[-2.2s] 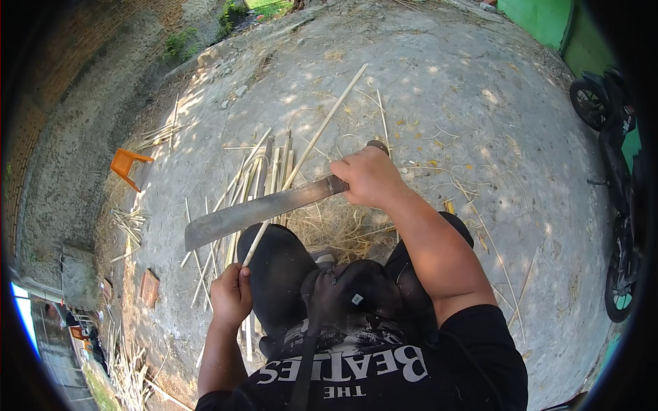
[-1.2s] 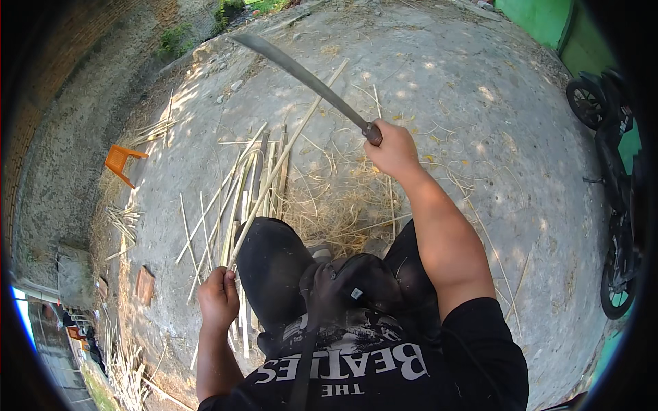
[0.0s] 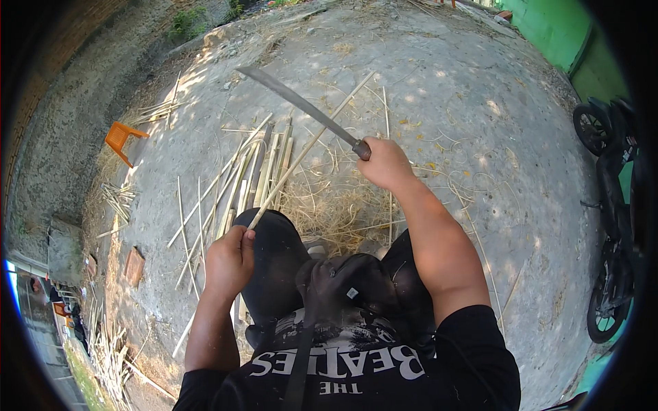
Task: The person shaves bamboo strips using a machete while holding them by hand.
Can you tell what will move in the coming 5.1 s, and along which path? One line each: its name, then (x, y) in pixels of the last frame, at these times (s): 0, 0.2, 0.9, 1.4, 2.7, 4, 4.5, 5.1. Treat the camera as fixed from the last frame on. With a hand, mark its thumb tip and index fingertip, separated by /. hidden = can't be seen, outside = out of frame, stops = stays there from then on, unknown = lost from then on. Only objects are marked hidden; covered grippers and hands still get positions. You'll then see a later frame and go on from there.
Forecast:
machete with dark handle: (311, 110) (272, 195) (338, 91) (325, 107) (420, 217) (364, 206) (387, 168) (551, 172)
pale bamboo strip: (283, 181) (296, 178) (280, 185) (219, 150) hidden hidden hidden hidden
long thin bamboo strip: (388, 132) (388, 132) (388, 132) (388, 132) (388, 132) (388, 132) (458, 95) (492, 151)
left hand: (252, 232)/(249, 238) (260, 229)/(255, 234) (218, 266)/(216, 274) (200, 253)/(206, 262) (225, 303)/(224, 304) (210, 316)/(210, 317) (216, 329)/(219, 332) (211, 202)/(205, 191)
right hand: (363, 160)/(367, 157) (340, 192)/(340, 183) (388, 142)/(392, 137) (378, 151)/(380, 146) (426, 278)/(427, 281) (387, 230)/(390, 227) (407, 205)/(409, 201) (532, 240)/(533, 228)

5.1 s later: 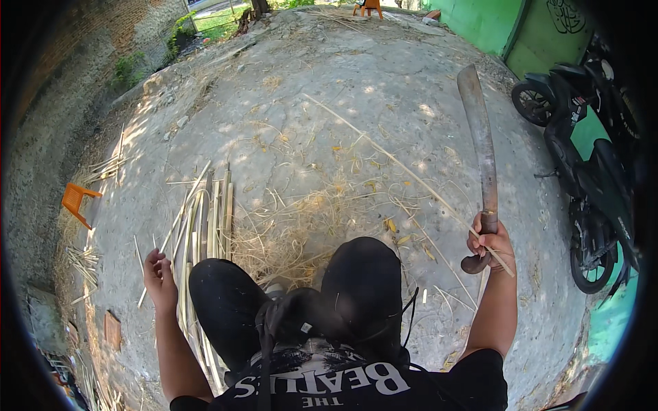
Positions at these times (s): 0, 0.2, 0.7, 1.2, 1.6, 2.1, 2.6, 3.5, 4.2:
machete with dark handle: (487, 170) (501, 182) (510, 192) (492, 175) (512, 179) (427, 128) (204, 140) (207, 228) (210, 232)
long thin bamboo strip: (409, 173) (398, 206) (314, 276) (334, 148) (135, 160) (55, 288) (136, 191) (232, 192) (236, 203)
left hand: (165, 262)/(159, 253) (257, 214)/(253, 192) (235, 225)/(238, 197) (171, 233)/(171, 225) (131, 257)/(135, 259) (125, 301)/(135, 302) (152, 291)/(163, 299) (202, 280)/(201, 288) (204, 282)/(202, 290)
right hand: (480, 240)/(479, 228) (493, 277)/(492, 261) (489, 336)/(485, 317) (491, 259)/(485, 252) (483, 232)/(487, 234) (416, 210)/(425, 205) (272, 197)/(279, 184) (277, 232)/(274, 220) (277, 226)/(277, 216)

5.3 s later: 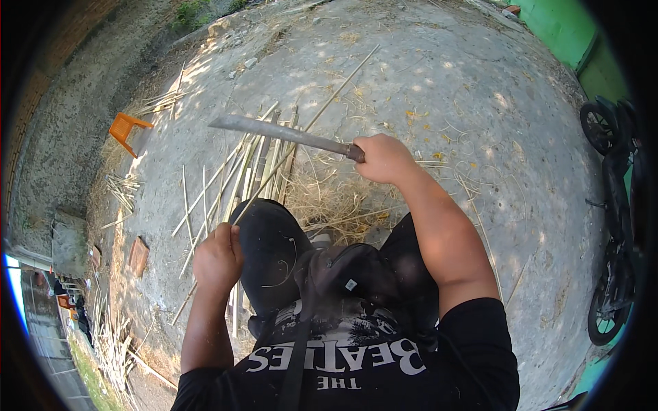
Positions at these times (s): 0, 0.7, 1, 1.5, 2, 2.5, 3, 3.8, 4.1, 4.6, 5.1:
machete with dark handle: (298, 137) (308, 107) (288, 134) (321, 95) (288, 139) (266, 180) (265, 158) (290, 142) (273, 175) (296, 128) (346, 74)
long thin bamboo strip: (284, 157) (293, 163) (296, 150) (295, 160) (295, 127) (306, 140) (289, 116) (293, 155) (297, 152) (289, 156) (293, 171)
left hand: (236, 228)/(230, 236) (237, 228)/(235, 236) (241, 221)/(240, 228) (236, 233)/(236, 239) (235, 228)/(237, 235) (247, 231)/(250, 238) (250, 220)/(252, 227) (242, 235)/(243, 241) (243, 233)/(246, 241) (228, 242)/(231, 249) (214, 263)/(218, 270)
right hand: (359, 166)/(362, 158) (361, 154)/(366, 148) (353, 165)/(355, 156) (370, 145)/(375, 140) (357, 160)/(358, 150) (347, 180)/(348, 169) (343, 173)/(343, 163) (363, 156)/(364, 145) (347, 169)/(349, 160) (365, 153)/(367, 146) (384, 135)/(388, 130)

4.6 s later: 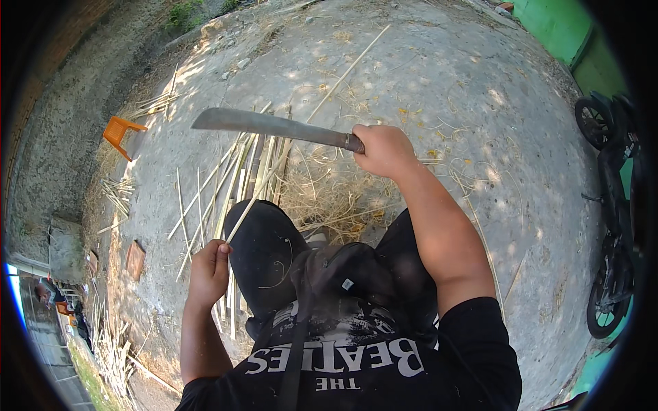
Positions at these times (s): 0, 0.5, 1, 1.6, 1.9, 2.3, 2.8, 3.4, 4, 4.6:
machete with dark handle: (290, 128) (340, 73) (373, 66) (388, 61) (322, 90) (422, 65) (426, 46) (287, 123) (267, 153) (291, 139)
long thin bamboo strip: (283, 156) (287, 171) (279, 167) (274, 140) (277, 125) (260, 134) (222, 90) (287, 100) (305, 138) (292, 157)
left hand: (224, 245)/(227, 252) (210, 266)/(214, 273) (188, 279)/(194, 289) (176, 278)/(182, 290) (191, 270)/(199, 283) (173, 286)/(181, 298) (196, 241)/(200, 244) (236, 203)/(234, 210) (247, 217)/(243, 216) (228, 235)/(225, 233)
right hand: (360, 153)/(362, 145) (379, 133)/(383, 128) (394, 128)/(397, 122) (403, 124)/(408, 121) (381, 134)/(387, 128) (420, 121)/(423, 120) (416, 113)/(420, 112) (353, 150)/(357, 143) (342, 164)/(341, 157) (356, 159)/(357, 151)

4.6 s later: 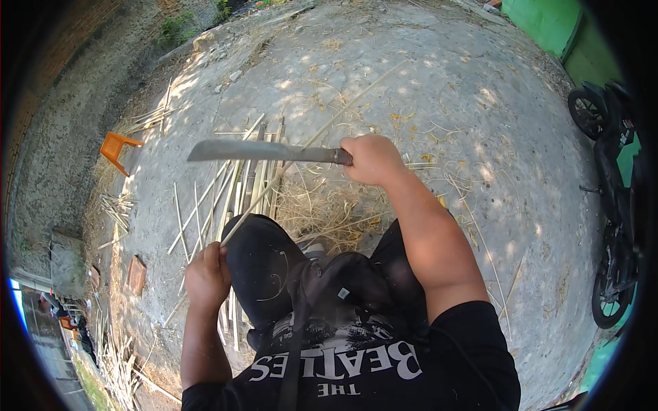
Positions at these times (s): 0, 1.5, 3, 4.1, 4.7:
machete with dark handle: (282, 152) (285, 159) (281, 151) (321, 106) (302, 132)
long thin bamboo strip: (284, 171) (269, 182) (289, 173) (276, 191) (271, 190)
left hand: (224, 250)/(221, 248) (185, 283)/(186, 282) (245, 238)/(243, 244) (237, 257)/(235, 260) (225, 264)/(224, 269)
right hand: (347, 169)/(347, 161) (355, 163)/(357, 155) (352, 166)/(354, 159) (371, 150)/(373, 145) (364, 159)/(366, 151)

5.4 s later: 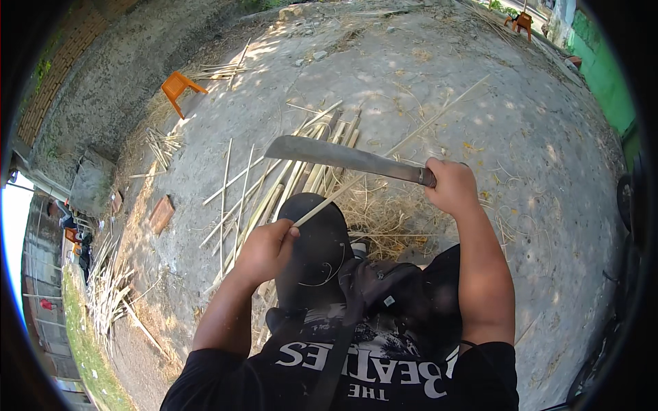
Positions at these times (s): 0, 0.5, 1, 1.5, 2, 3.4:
machete with dark handle: (362, 160) (359, 167) (390, 128) (421, 119) (442, 111) (370, 150)
long thin bamboo strip: (355, 180) (368, 158) (345, 154) (333, 181) (353, 177) (347, 164)
left hand: (294, 233)/(289, 237) (283, 229)/(278, 234) (253, 242)/(250, 251) (251, 246)/(244, 258) (239, 253)/(232, 266) (298, 213)/(289, 223)
right hand: (436, 178)/(441, 171) (427, 185)/(431, 175) (443, 175)/(447, 169) (458, 172)/(464, 167) (469, 167)/(473, 163) (434, 176)/(438, 166)

